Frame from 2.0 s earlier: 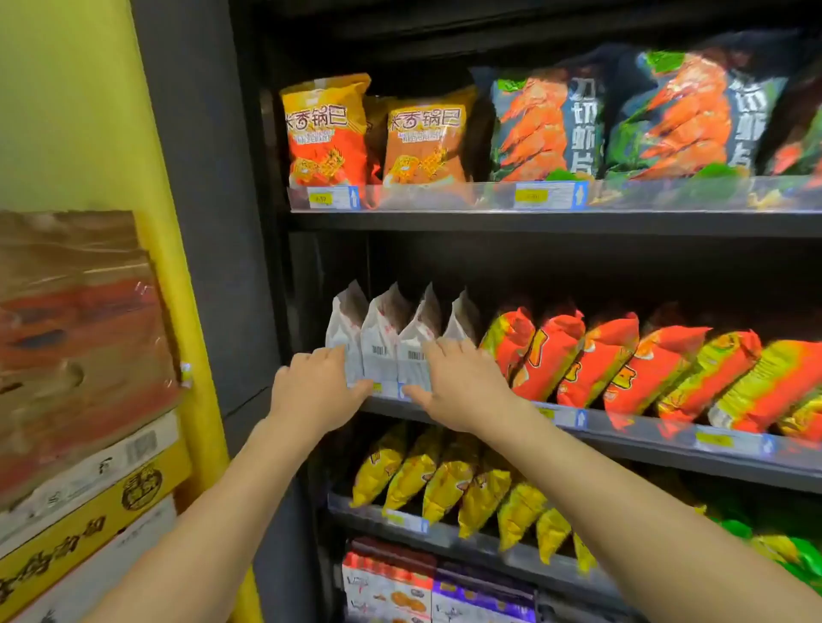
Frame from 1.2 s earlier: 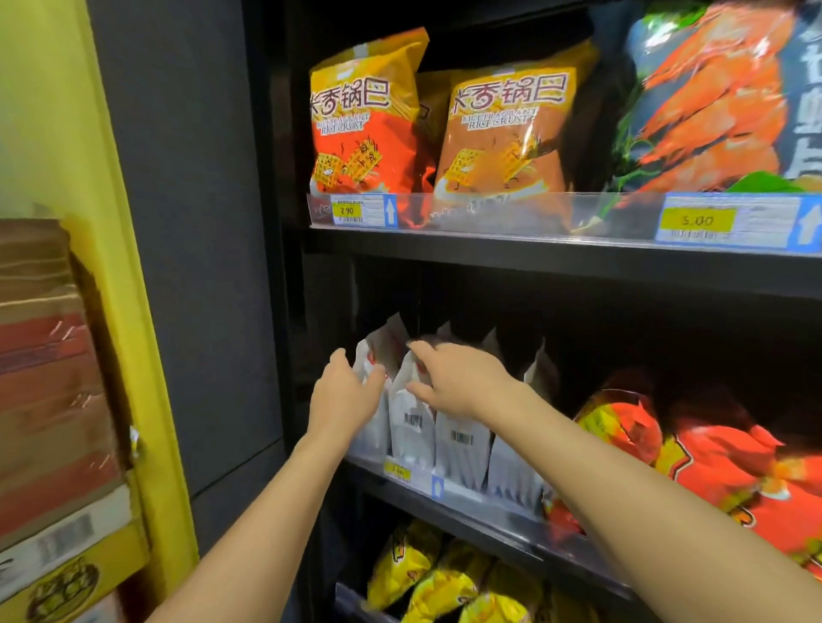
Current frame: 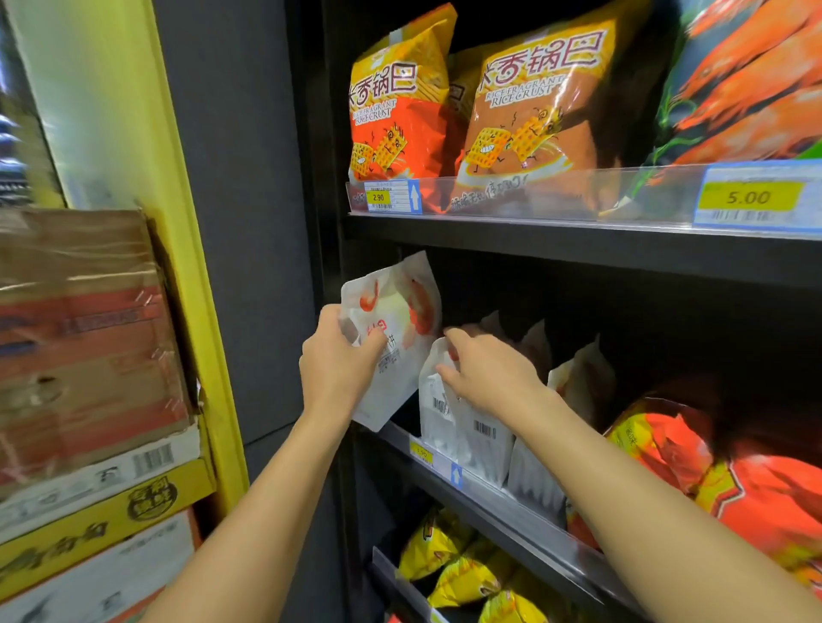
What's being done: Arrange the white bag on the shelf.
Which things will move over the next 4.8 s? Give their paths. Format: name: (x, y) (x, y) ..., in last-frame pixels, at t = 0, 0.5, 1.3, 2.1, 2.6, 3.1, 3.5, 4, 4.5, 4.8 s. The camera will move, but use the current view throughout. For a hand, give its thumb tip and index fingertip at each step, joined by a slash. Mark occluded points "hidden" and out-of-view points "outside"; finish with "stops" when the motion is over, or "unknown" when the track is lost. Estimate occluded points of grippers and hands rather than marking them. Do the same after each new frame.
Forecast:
white shrimp cracker bag: (392, 337) (308, 380) (314, 451) (191, 486) (230, 506) (234, 499) (214, 471) (154, 484) (168, 463) (186, 483)
left hand: (379, 326)/(356, 317) (258, 356)/(254, 345) (58, 422)/(164, 439) (99, 518)/(152, 496) (129, 485)/(178, 474) (127, 468)/(167, 464) (214, 509)/(207, 441) (229, 537)/(144, 458) (111, 542)/(128, 472) (49, 491)/(123, 458)
right hand: (440, 356)/(446, 323) (380, 355)/(392, 331) (373, 458)/(359, 443) (386, 421)/(336, 425) (300, 467)/(302, 469) (314, 458)/(307, 449) (245, 482)/(280, 443) (254, 489)/(223, 476) (281, 476)/(307, 438) (306, 442)/(285, 442)

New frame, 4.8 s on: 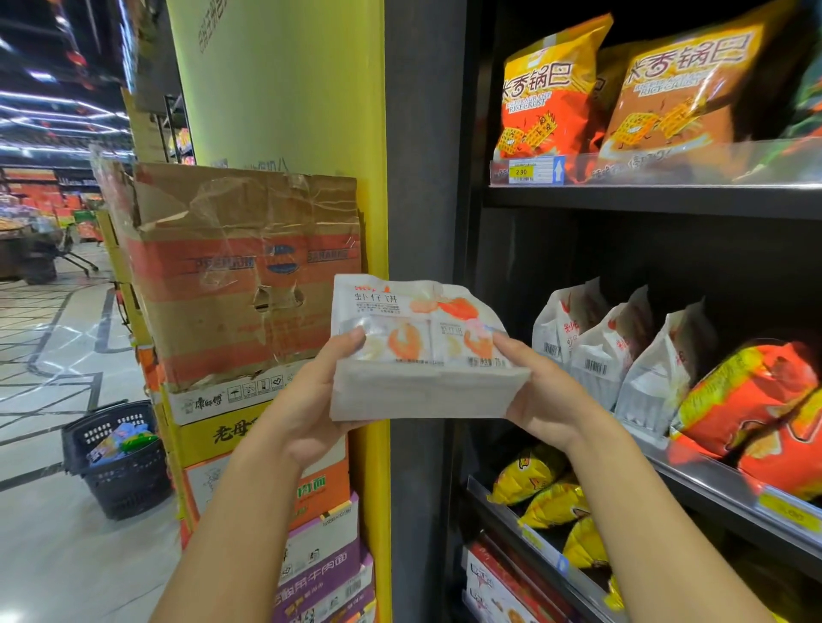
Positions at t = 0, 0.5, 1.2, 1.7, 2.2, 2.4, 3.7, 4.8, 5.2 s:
white shrimp cracker bag: (423, 349) (418, 336) (452, 296) (495, 287) (529, 295) (532, 298) stops
white shrimp cracker bag: (564, 326) (564, 326) (564, 326) (564, 326) (564, 326) (564, 326) (579, 309) (541, 284) (477, 302)
left hand: (367, 334)/(384, 331) (371, 348)/(381, 346) (439, 328)/(405, 292) (492, 312)/(453, 282) (526, 321)/(495, 295) (533, 322)/(501, 297) (578, 342)/(532, 309) (519, 316)/(479, 279) (435, 326)/(408, 299)
right hand: (492, 336)/(467, 341) (486, 337)/(470, 332) (528, 318)/(534, 279) (552, 335)/(548, 296) (563, 338)/(564, 302) (567, 339)/(566, 302) (599, 337)/(596, 318) (575, 324)/(583, 315) (543, 300)/(559, 283)

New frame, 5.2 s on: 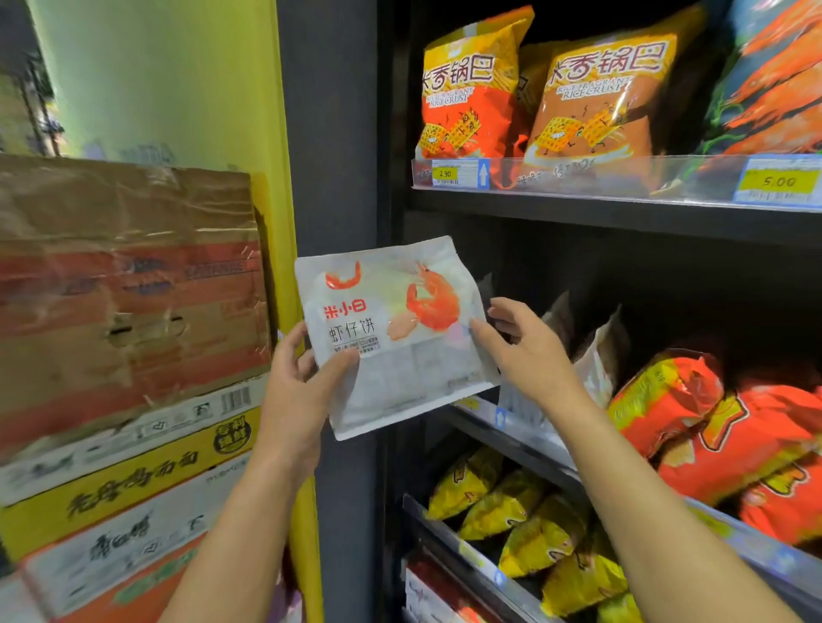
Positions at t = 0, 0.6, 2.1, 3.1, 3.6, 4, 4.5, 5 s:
white shrimp cracker bag: (396, 334) (439, 373) (396, 419) (322, 384) (356, 398) (374, 399) (389, 362) (434, 314)
left hand: (353, 352)/(321, 320) (254, 347)/(299, 347) (315, 384)/(334, 388) (333, 427)/(316, 377) (288, 416)/(303, 388) (288, 391)/(310, 382) (341, 419)/(320, 355) (420, 357)/(373, 304)
right hand: (473, 318)/(488, 297) (505, 388)/(472, 386) (460, 381)/(451, 387) (420, 390)/(404, 381) (431, 381)/(416, 375) (438, 367)/(428, 368) (461, 381)/(461, 354) (523, 356)/(513, 306)

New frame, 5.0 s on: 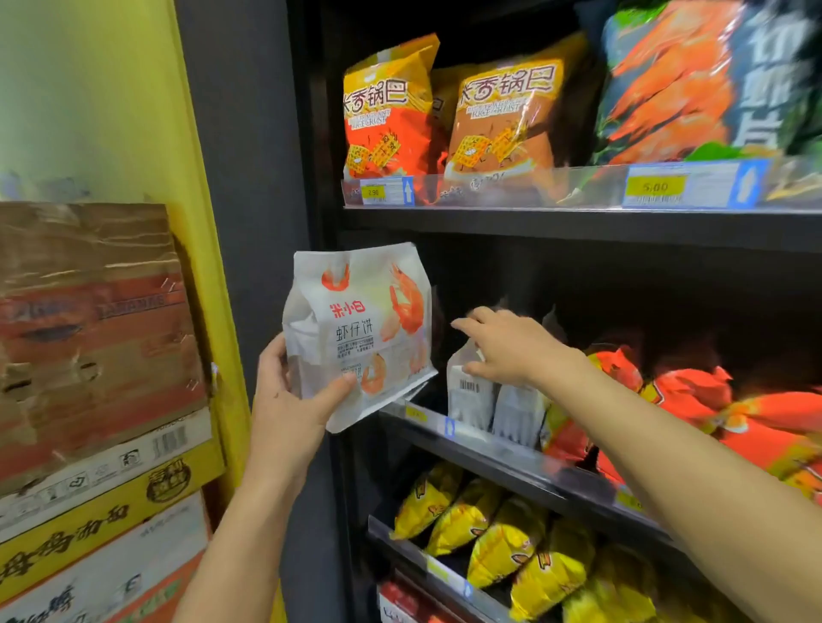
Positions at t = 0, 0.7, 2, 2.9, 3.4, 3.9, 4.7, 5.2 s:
white shrimp cracker bag: (363, 334) (433, 330) (429, 348) stops
white shrimp cracker bag: (473, 383) (473, 383) (488, 346) (449, 337) (372, 384) (358, 469) (308, 558) (329, 607)
left hand: (354, 378)/(302, 329) (441, 357)/(394, 324) (500, 378)/(455, 339) (439, 364)/(396, 322) (328, 405)/(313, 365) (215, 437)/(278, 428) (252, 569)/(272, 539) (259, 553)/(277, 536)
right hand: (462, 365)/(450, 317) (490, 371)/(482, 336) (507, 373)/(502, 339) (495, 371)/(503, 356) (444, 369)/(463, 348) (443, 467)/(417, 462) (442, 504)/(396, 503) (448, 509)/(406, 500)

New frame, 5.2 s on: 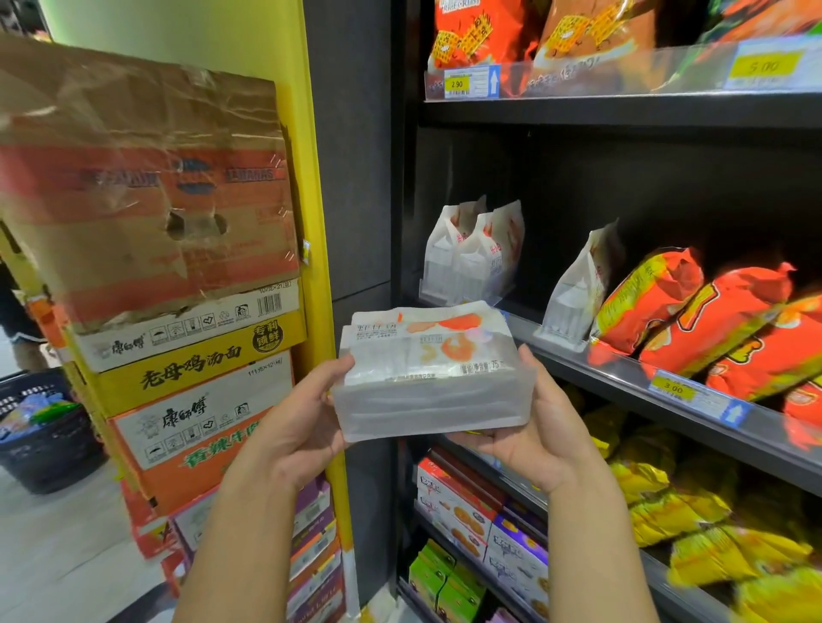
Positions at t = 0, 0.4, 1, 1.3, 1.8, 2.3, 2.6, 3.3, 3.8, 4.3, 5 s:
white shrimp cracker bag: (433, 372) (428, 343) (374, 327) (382, 332) (421, 361) (416, 312) (430, 275) (527, 224) (537, 246) (530, 252) (530, 232)
white shrimp cracker bag: (578, 293) (578, 293) (578, 293) (578, 293) (578, 293) (578, 293) (578, 293) (578, 293) (578, 293) (578, 293) (594, 268)
left hand: (362, 363)/(371, 360) (382, 373)/(347, 331) (403, 365)/(365, 322) (373, 372)/(367, 328) (361, 346)/(373, 342) (386, 348)/(372, 320) (411, 312)/(381, 281) (528, 256)/(482, 228) (540, 274)/(497, 245) (536, 281)/(489, 250) (610, 300)/(562, 258)
right hand: (512, 349)/(474, 346) (481, 357)/(467, 346) (436, 353)/(417, 338) (458, 353)/(458, 340) (486, 341)/(478, 345) (490, 338)/(490, 310) (516, 282)/(523, 249) (595, 296)/(595, 261) (607, 310)/(610, 271) (608, 311)/(610, 272) (628, 291)/(624, 269)

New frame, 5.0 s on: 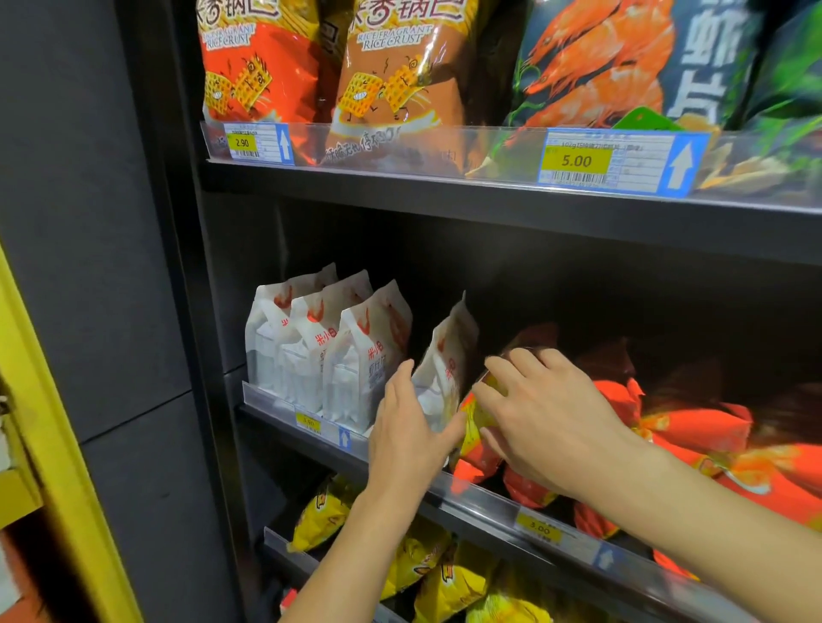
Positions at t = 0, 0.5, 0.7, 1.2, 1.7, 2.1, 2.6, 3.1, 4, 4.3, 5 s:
white shrimp cracker bag: (441, 372) (414, 353) (379, 357) (127, 474) outside outside outside (52, 598) outside outside (75, 517)
left hand: (465, 406)/(409, 353) (428, 383)/(387, 335) (396, 380)/(350, 328) (171, 455)/(108, 401) outside/(10, 463) outside/(52, 521) (18, 588)/(77, 537) outside outside outside (88, 547)/(120, 454)
right hand: (477, 409)/(473, 375) (462, 403)/(466, 367) (443, 397)/(454, 373) (324, 384)/(360, 353) (281, 440)/(278, 428) (344, 408)/(300, 419) (227, 473)/(237, 468) (263, 466)/(271, 449) (127, 572)/(98, 552) (165, 543)/(231, 460) (292, 455)/(322, 418)

